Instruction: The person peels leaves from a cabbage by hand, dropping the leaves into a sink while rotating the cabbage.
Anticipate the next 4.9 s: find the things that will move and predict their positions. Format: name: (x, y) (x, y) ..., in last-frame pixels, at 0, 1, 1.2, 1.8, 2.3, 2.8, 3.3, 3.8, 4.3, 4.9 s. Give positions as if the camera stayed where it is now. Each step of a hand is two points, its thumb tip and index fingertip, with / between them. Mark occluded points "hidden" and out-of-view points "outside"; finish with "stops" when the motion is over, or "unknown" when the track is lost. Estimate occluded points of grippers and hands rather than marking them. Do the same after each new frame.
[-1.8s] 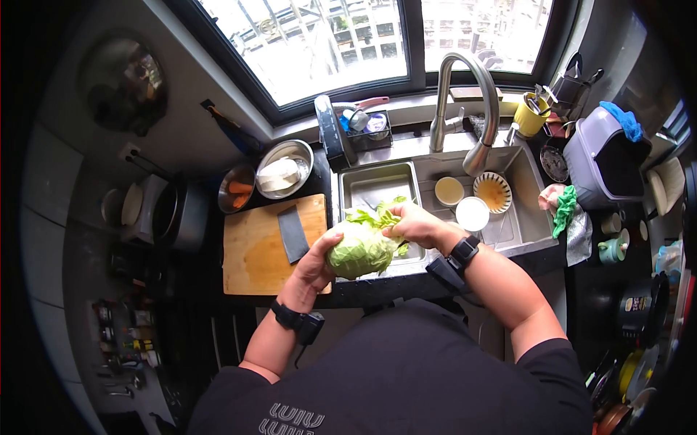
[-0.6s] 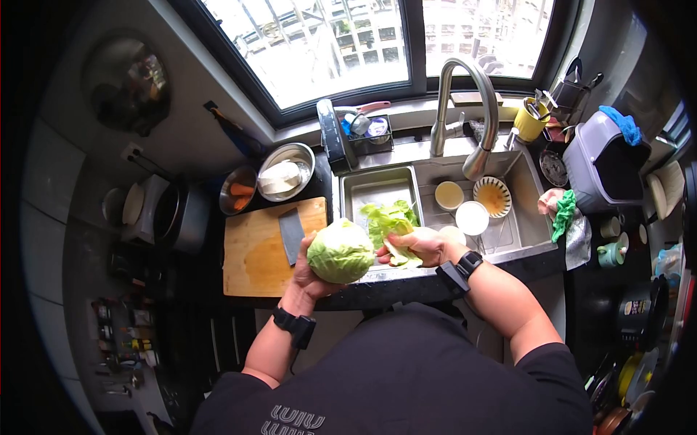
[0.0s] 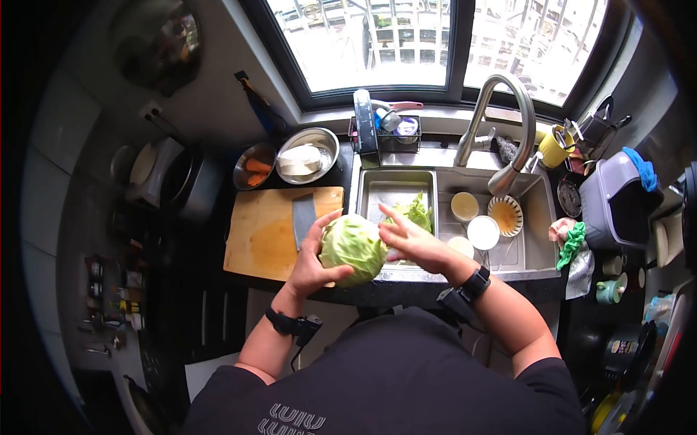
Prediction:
green cabbage head: (352, 250) (357, 242) (359, 239) (361, 231) (364, 231) (336, 222) (320, 236) (351, 224) (376, 220) (361, 229)
left hand: (353, 271)/(340, 213) (306, 226)/(367, 212) (306, 220)/(363, 208) (306, 216)/(366, 204) (324, 221)/(368, 211) (317, 211)/(338, 199) (292, 228)/(306, 214) (314, 212)/(350, 205) (331, 202)/(372, 197) (311, 208)/(365, 200)
right hand: (378, 234)/(383, 210) (393, 266)/(395, 222) (390, 256)/(400, 227) (397, 242)/(400, 237) (398, 226)/(399, 227) (355, 221)/(352, 217) (348, 214)/(344, 212) (385, 217)/(388, 227) (413, 217)/(408, 208) (392, 249)/(399, 233)

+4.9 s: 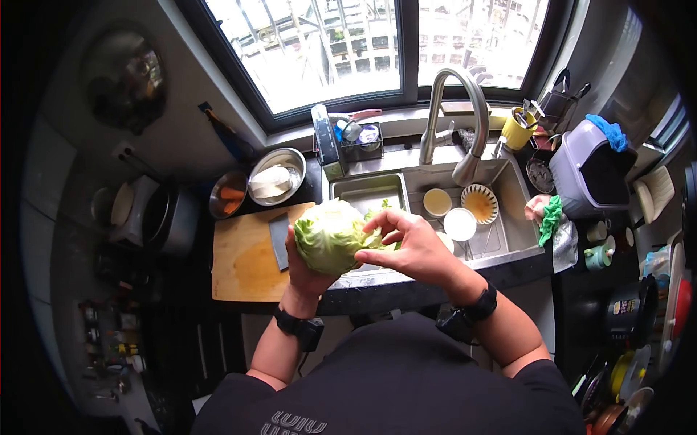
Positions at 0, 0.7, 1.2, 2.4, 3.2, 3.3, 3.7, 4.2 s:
green cabbage head: (331, 237) (348, 234) (350, 233) (351, 212) (351, 215) (353, 216) (356, 222) (355, 217)
left hand: (282, 225)/(333, 209) (313, 214)/(363, 212) (321, 215)/(359, 213) (317, 200)/(354, 197) (324, 211)/(350, 198) (326, 214)/(351, 199) (335, 226)/(356, 207) (344, 228)/(342, 199)
right hand: (361, 251)/(367, 235) (369, 249)/(376, 238) (369, 251)/(366, 237) (365, 226)/(362, 207) (380, 212)/(369, 209) (384, 210)/(377, 207) (386, 223)/(375, 210) (384, 212)/(373, 207)

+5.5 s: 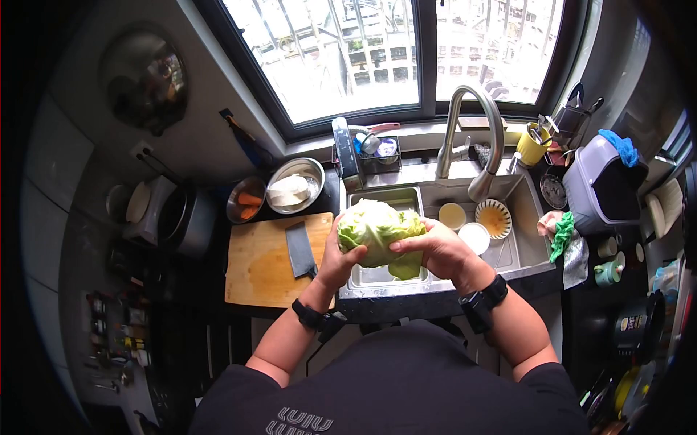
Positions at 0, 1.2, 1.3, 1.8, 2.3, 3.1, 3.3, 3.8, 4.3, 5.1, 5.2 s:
green cabbage head: (372, 233) (370, 229) (369, 228) (373, 231) (372, 223) (338, 225) (335, 231) (352, 248) (359, 248) (352, 243) (352, 242)
left hand: (364, 249)/(359, 212) (359, 224)/(363, 215) (359, 225)/(362, 216) (359, 225)/(367, 219) (359, 216)/(367, 210) (329, 223)/(327, 218) (318, 227)/(329, 219) (339, 247)/(352, 229) (357, 266)/(346, 226) (358, 263)/(332, 222) (358, 261)/(334, 222)
right hand: (394, 246)/(386, 228) (387, 236)/(391, 215) (388, 235)/(394, 214) (384, 239)/(406, 217) (389, 231)/(414, 206) (403, 227)/(428, 188) (401, 246)/(407, 216) (371, 240)/(376, 233) (388, 255)/(382, 243) (391, 246)/(392, 228) (389, 247)/(390, 224)

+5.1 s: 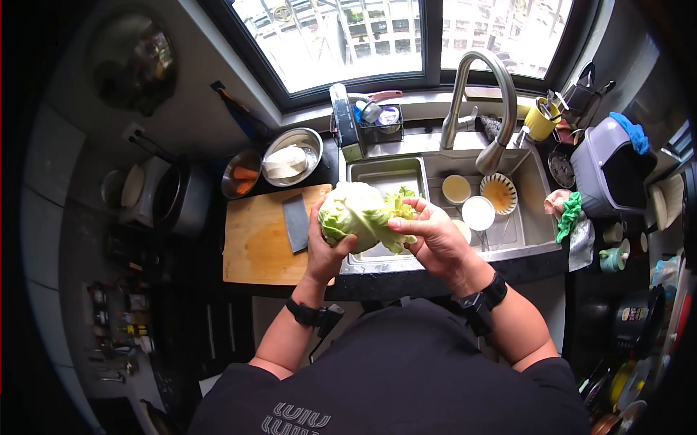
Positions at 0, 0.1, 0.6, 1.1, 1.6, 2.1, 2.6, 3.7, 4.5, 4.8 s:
green cabbage head: (352, 216) (352, 216) (350, 211) (356, 215) (366, 228) (362, 227) (360, 226) (352, 242) (362, 240) (363, 237)
pale green cabbage leaf: (392, 221) (394, 220) (392, 210) (396, 206) (395, 207) (395, 216) (387, 244) (403, 200) stops
left hand: (358, 239)/(330, 194) (359, 237)/(332, 194) (361, 225)/(330, 193) (333, 234)/(335, 195) (339, 210)/(376, 205) (340, 213)/(363, 203) (347, 215)/(362, 207) (323, 211)/(362, 215) (364, 242)/(362, 214) (365, 238)/(361, 212)
right hand: (394, 221)/(395, 201) (392, 222)/(393, 197) (375, 223)/(402, 172) (372, 220)/(395, 171) (377, 228)/(389, 182) (382, 232)/(386, 184) (379, 230)/(379, 189) (361, 255)/(340, 218) (383, 227)/(379, 211) (385, 216)/(377, 199)

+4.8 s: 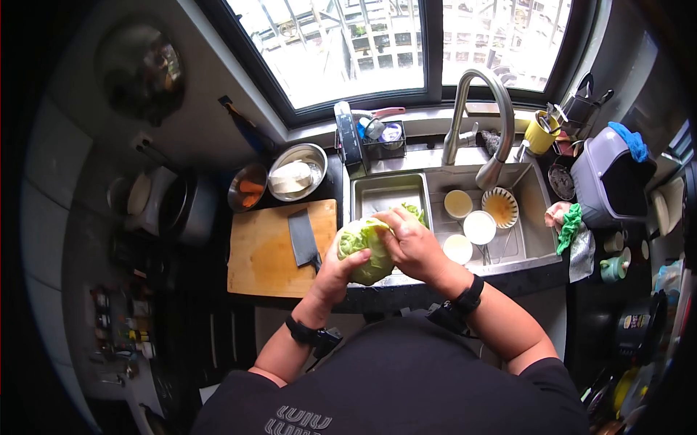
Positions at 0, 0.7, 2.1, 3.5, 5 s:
green cabbage head: (366, 251) (372, 257) (374, 249) (364, 235) (362, 239)
small cabbage leaf piece: hidden (392, 235) (414, 220) (403, 257) (403, 257)
left hand: (367, 253)/(364, 227) (379, 257)/(371, 234) (369, 257)/(367, 225) (334, 226)/(365, 211) (332, 226)/(364, 212)
right hand: (387, 232)/(380, 216) (395, 242)/(385, 230) (428, 205)/(415, 210) (390, 230)/(387, 213) (386, 243)/(398, 240)

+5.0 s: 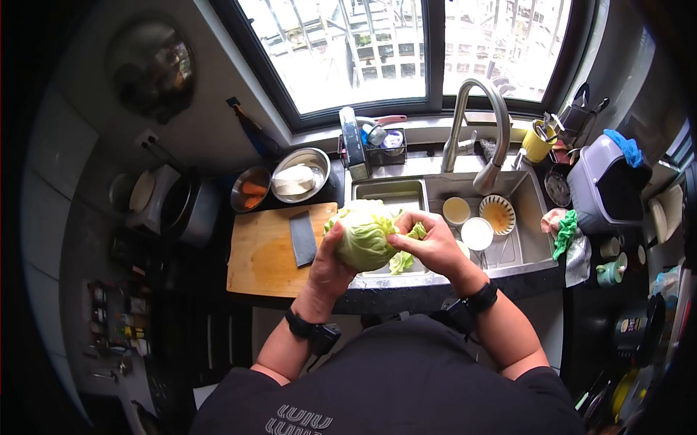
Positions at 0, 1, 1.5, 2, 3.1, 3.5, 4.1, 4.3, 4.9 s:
green cabbage head: (364, 236) (361, 229) (358, 230) (369, 235) (373, 228) (365, 225) (359, 221) (355, 218) (337, 220)
left hand: (336, 222)/(366, 211) (347, 228)/(355, 208) (333, 218)/(359, 212) (338, 218)/(372, 219) (343, 213)/(380, 215) (337, 215)/(362, 211) (332, 211)/(354, 206) (329, 212)/(350, 205) (344, 224)/(320, 208)
right hand: (387, 240)/(398, 238) (379, 237)/(390, 232) (377, 246)/(388, 236) (386, 237)/(384, 219) (391, 225)/(384, 217) (388, 229)/(385, 221) (386, 232)/(385, 214) (387, 233)/(384, 216) (395, 236)/(386, 223)

